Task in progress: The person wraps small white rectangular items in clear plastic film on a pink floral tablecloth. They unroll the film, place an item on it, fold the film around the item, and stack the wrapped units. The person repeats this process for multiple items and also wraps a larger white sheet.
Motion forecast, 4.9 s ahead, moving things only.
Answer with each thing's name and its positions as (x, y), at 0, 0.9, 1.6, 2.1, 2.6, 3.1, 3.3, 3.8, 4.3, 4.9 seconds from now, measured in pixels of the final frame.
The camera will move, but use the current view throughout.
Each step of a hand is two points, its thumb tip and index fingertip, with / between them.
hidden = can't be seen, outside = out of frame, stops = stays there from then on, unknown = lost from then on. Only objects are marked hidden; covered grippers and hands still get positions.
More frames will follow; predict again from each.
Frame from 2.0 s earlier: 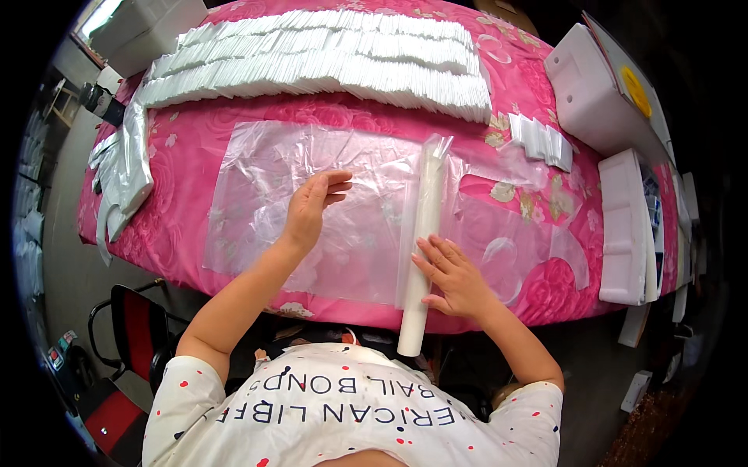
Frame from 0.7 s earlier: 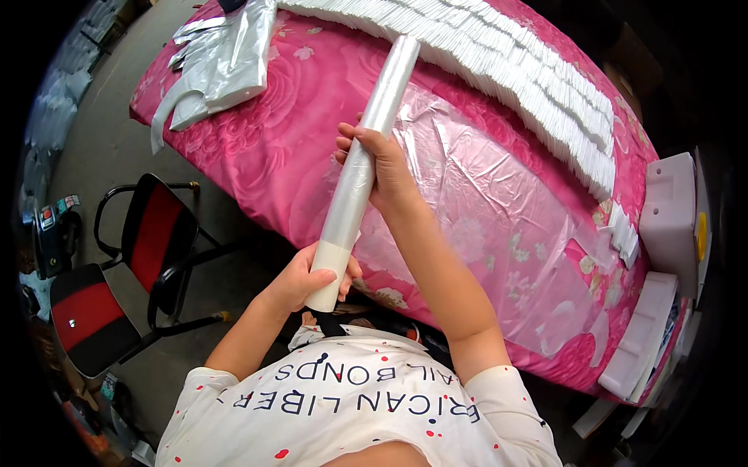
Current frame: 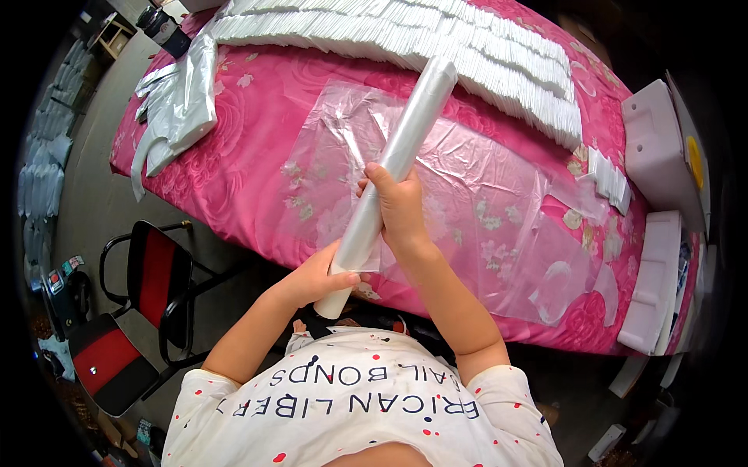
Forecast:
white plastic pipe: (386, 193) (365, 255) (368, 306) (435, 245) (443, 253) (532, 209) (463, 252) (472, 145) (465, 168) (465, 168)
translucent plastic bag: (395, 166) (385, 234) (486, 210) (460, 202) (450, 203) (444, 212) (445, 210) (438, 218) (443, 217) (447, 198)
left hand: (358, 265)/(364, 252) (328, 302)/(341, 309) (289, 327)/(304, 313) (405, 287)/(428, 264) (416, 328)/(433, 282) (405, 319)/(437, 277) (408, 310)/(438, 281) (401, 315)/(427, 295) (402, 308)/(421, 292) (425, 251)/(424, 204)
right hand: (367, 168)/(379, 163) (446, 176)/(445, 181) (552, 168)/(548, 170) (507, 154)/(504, 156) (453, 256)/(458, 224) (526, 229)/(536, 202) (472, 264)/(467, 237) (474, 156)/(469, 130) (448, 266)/(436, 244) (454, 227)/(451, 229)

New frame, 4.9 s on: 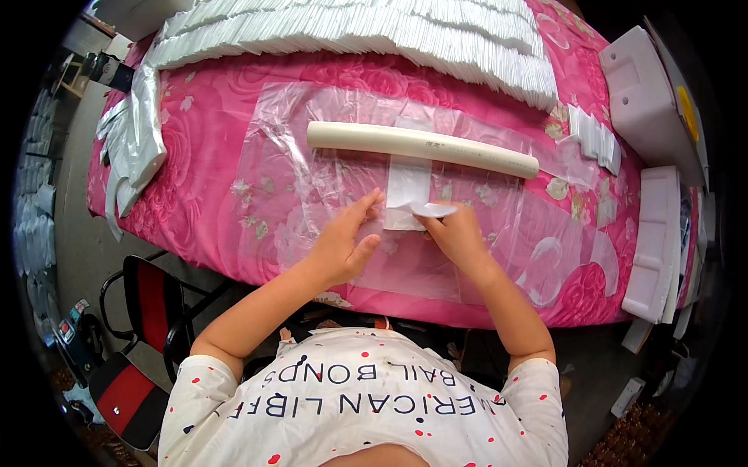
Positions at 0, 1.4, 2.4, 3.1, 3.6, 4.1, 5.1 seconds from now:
white plastic pipe: (424, 144) (424, 144) (424, 144) (424, 144) (424, 144) (424, 144) (473, 237)
translucent plastic bag: (409, 187) (400, 244) (406, 220) (374, 239) (350, 289) (624, 155) (631, 169)
left hand: (386, 254)/(381, 200) (376, 286)/(392, 257) (416, 262)/(402, 196) (320, 315)/(327, 306) (333, 307)/(334, 292) (356, 282)/(367, 262) (467, 290)/(482, 233)
right hand: (421, 218)/(419, 219) (415, 269)/(405, 258) (415, 230)/(422, 232) (339, 253)/(347, 203) (380, 281)/(376, 272) (620, 149)/(633, 149) (556, 263)/(572, 241)

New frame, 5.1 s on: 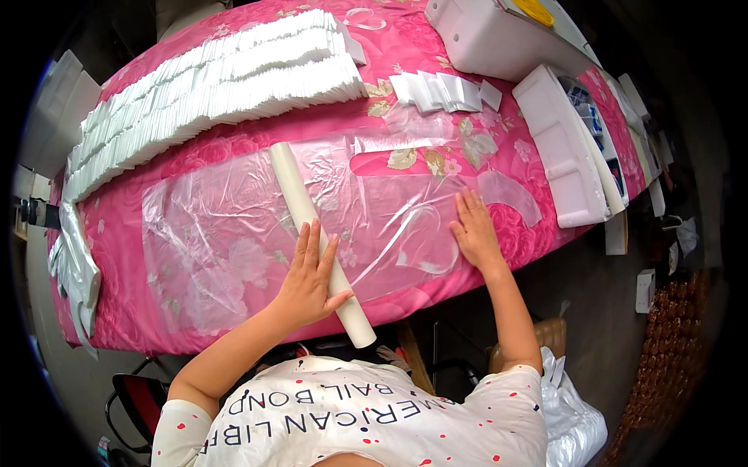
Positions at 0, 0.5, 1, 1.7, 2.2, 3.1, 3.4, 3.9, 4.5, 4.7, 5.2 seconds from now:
white plastic pipe: (318, 245) (349, 244) (315, 254) (315, 254) (315, 254) (315, 254) (326, 250) (337, 250) (351, 247) (350, 247) (342, 244)
translucent plastic bag: (304, 231) (320, 231) (286, 233) (270, 237) (270, 238) (278, 231) (276, 235) (267, 238) stops
translucent plastic bag: hidden hidden (315, 242) (338, 235) (340, 238) (353, 228) (352, 219) stops
left hand: (351, 293)/(335, 237) (374, 291)/(367, 240) (320, 276)/(326, 273) (312, 266)/(306, 268) (327, 265)/(326, 265) (335, 265)/(334, 268) (338, 265)/(338, 268) (195, 254)/(194, 255) (335, 258)/(332, 221) (341, 260)/(332, 223) (341, 261)/(330, 224)
right hand: (453, 225)/(459, 196) (517, 209)/(521, 207) (333, 336)/(328, 310) (469, 218)/(471, 215) (484, 248)/(479, 243) (546, 195)/(555, 185) (370, 323)/(389, 315) (360, 336)/(375, 326) (364, 336)/(379, 330) (366, 328)/(386, 327) (335, 165)/(334, 163)

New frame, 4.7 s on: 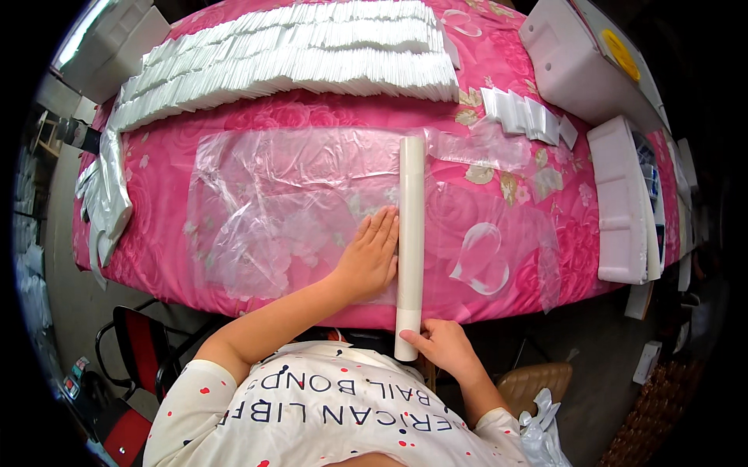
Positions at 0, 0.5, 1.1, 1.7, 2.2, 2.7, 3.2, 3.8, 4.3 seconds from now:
white plastic pipe: (411, 248) (410, 244) (408, 243) (408, 243) (408, 243) (412, 243) (366, 246) (239, 243) (201, 246)
translucent plastic bag: (318, 216) (319, 214) (313, 215) (305, 207) (287, 216) (303, 216) (284, 219) (233, 221) (197, 216)
right hand: (403, 330)/(419, 333) (415, 162)/(412, 159) (571, 101)/(554, 79) (219, 224)/(219, 178) (324, 203)/(321, 183) (415, 268)/(414, 236) (330, 284)/(322, 252) (246, 253)/(228, 227) (183, 221)/(195, 182)

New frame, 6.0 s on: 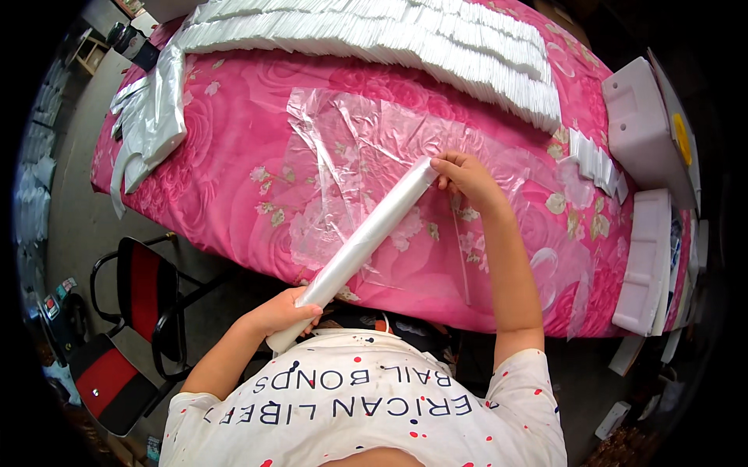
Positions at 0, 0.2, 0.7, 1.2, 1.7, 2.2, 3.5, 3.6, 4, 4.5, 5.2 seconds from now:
white plastic pipe: (351, 257) (349, 262) (310, 301) (414, 242) (427, 237) (457, 226) (463, 151) (463, 151) (463, 151) (463, 151) (460, 173)
translucent plastic bag: (367, 233) (367, 241) (472, 201) (431, 211) (442, 200) (428, 197) (423, 217) (425, 218) (424, 219) (430, 187) (431, 192)
left hand: (323, 311)/(324, 306) (320, 313)/(324, 307) (264, 341)/(273, 327) (379, 246)/(390, 223) (396, 317)/(418, 267) (413, 322)/(425, 273) (383, 314)/(400, 304) (384, 317)/(400, 303) (384, 279)/(416, 242) (404, 238)/(413, 197) (416, 261)/(424, 218)
right hand: (433, 162)/(431, 166) (432, 176)/(434, 178) (538, 163)/(537, 166) (492, 153)/(489, 151) (495, 142)/(494, 136) (467, 246)/(470, 214) (449, 238)/(431, 216) (438, 262)/(419, 244) (428, 257)/(421, 240) (435, 222)/(435, 226) (460, 197)/(475, 164)

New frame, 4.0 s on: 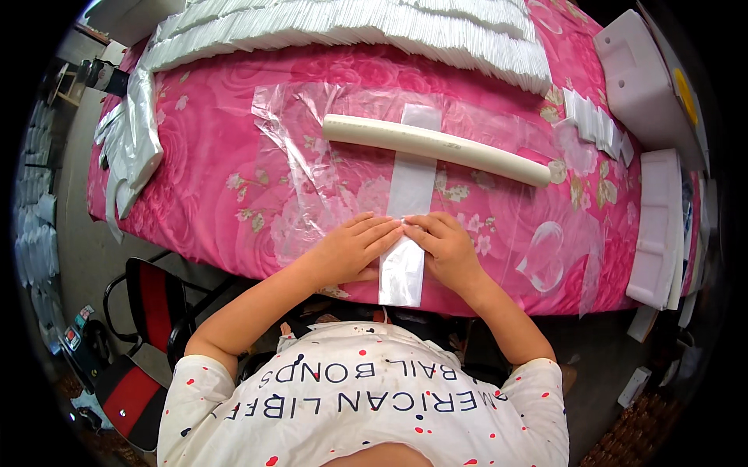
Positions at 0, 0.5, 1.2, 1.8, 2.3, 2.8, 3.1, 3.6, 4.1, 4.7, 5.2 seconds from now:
translucent plastic bag: (410, 204) (414, 169) (415, 173) (417, 163) (405, 236) (407, 220) (407, 213) (410, 212) (411, 212) (367, 296) (422, 300)
left hand: (376, 271)/(403, 230) (390, 227)/(392, 183) (407, 249)/(410, 202) (390, 223)/(396, 213) (384, 280)/(393, 258) (382, 258)/(394, 235) (390, 222)/(374, 180) (428, 252)/(421, 191) (433, 261)/(417, 187) (362, 311)/(381, 276) (398, 319)/(412, 291)
right hand: (419, 244)/(409, 227) (423, 206)/(425, 210) (448, 175)/(460, 137) (441, 199)/(423, 181) (422, 261)/(411, 250) (424, 250)/(421, 244) (422, 219)/(425, 231) (422, 212)/(426, 231) (421, 225)/(432, 231) (419, 287)/(427, 265) (413, 299)/(429, 246)

